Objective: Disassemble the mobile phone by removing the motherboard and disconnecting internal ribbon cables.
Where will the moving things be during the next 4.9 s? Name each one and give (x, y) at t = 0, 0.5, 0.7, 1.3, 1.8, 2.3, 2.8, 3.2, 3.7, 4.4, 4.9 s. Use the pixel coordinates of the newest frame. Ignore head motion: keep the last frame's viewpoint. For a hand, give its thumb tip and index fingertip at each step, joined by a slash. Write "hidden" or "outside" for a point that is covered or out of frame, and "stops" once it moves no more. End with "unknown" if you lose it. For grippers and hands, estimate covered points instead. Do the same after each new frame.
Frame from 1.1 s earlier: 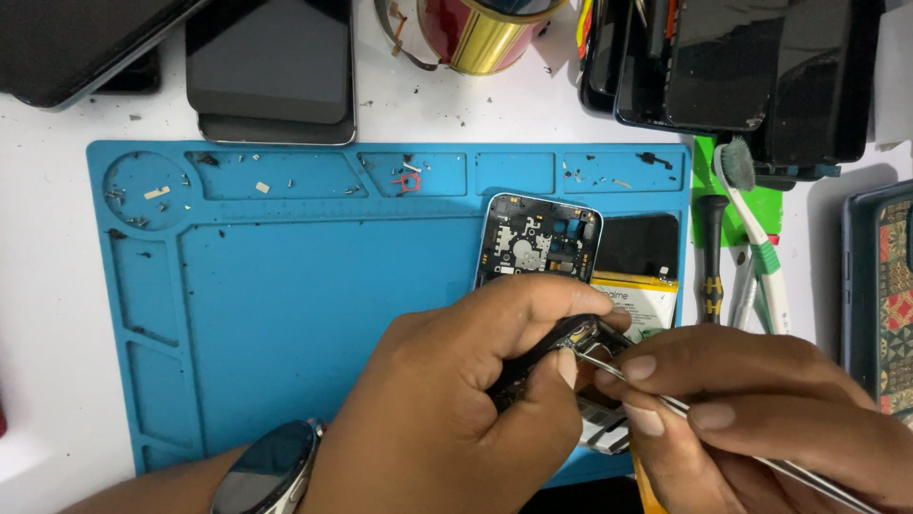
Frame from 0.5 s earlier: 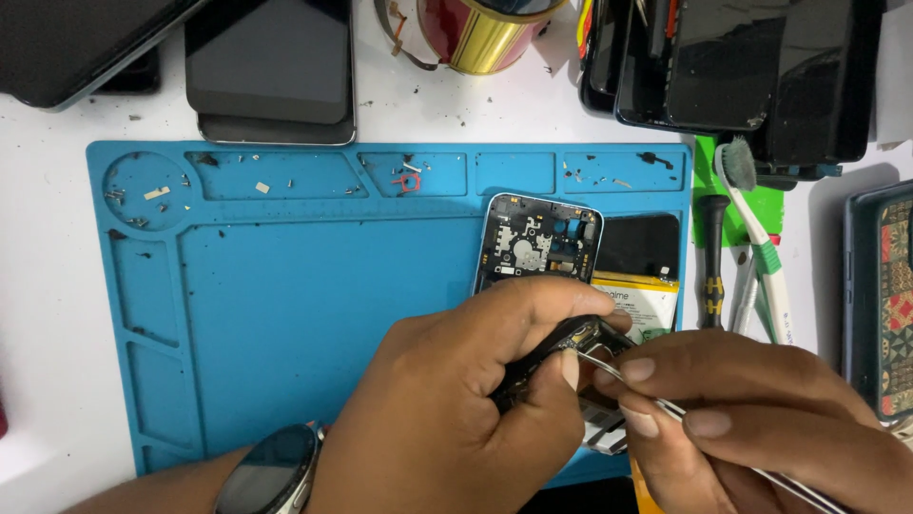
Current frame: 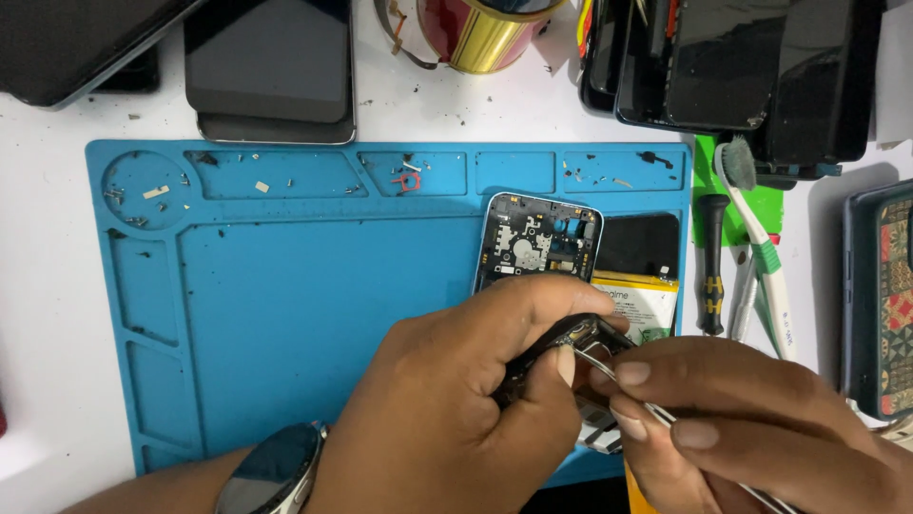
curved metal tweezers: (685, 433) (687, 429) (685, 432) (682, 436) (683, 437) (673, 448) (676, 448) (673, 456) (675, 446) (675, 448) (671, 454)
left hand: (558, 359)/(615, 306) (562, 356)/(617, 302) (564, 359)/(618, 301) (557, 366)/(617, 309) (559, 366)/(614, 306) (563, 371)/(618, 305) (564, 376)/(614, 314) (566, 375)/(613, 315) (566, 372)/(619, 305) (567, 366)/(619, 311) (561, 381)/(631, 333)
right hand: (663, 468)/(678, 417) (648, 453)/(678, 417) (651, 456)/(685, 417) (652, 472)/(674, 417) (648, 462)/(695, 423) (681, 511)/(647, 418) outside/(658, 444) outside/(655, 436) (676, 512)/(665, 431) outside/(667, 455) outside/(659, 455)

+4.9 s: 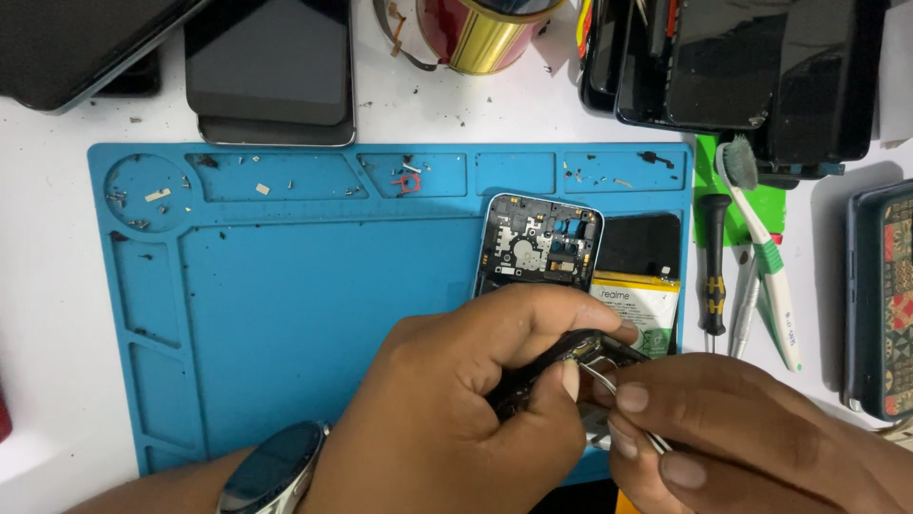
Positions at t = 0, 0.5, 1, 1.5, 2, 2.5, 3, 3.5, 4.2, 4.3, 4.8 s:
curved metal tweezers: (671, 455) (683, 436) (680, 458) (682, 460) (682, 462) (671, 466) (675, 453) (676, 457) (672, 456) (671, 457) (750, 417)
left hand: (559, 382)/(629, 333) (551, 377)/(620, 310) (561, 389)/(626, 330) (565, 390)/(639, 332) (558, 396)/(637, 334) (558, 398)/(632, 344) (561, 384)/(619, 319) (562, 385)/(629, 325) (557, 388)/(614, 322) (556, 388)/(611, 320) (547, 369)/(609, 307)
right hand: outside/(658, 456) (645, 455)/(679, 433) (666, 498)/(637, 404) (675, 505)/(634, 395) (676, 499)/(633, 395) (675, 494)/(620, 391) (650, 492)/(674, 455) outside/(657, 463) (679, 497)/(623, 404) (676, 499)/(629, 405) (694, 406)/(783, 401)

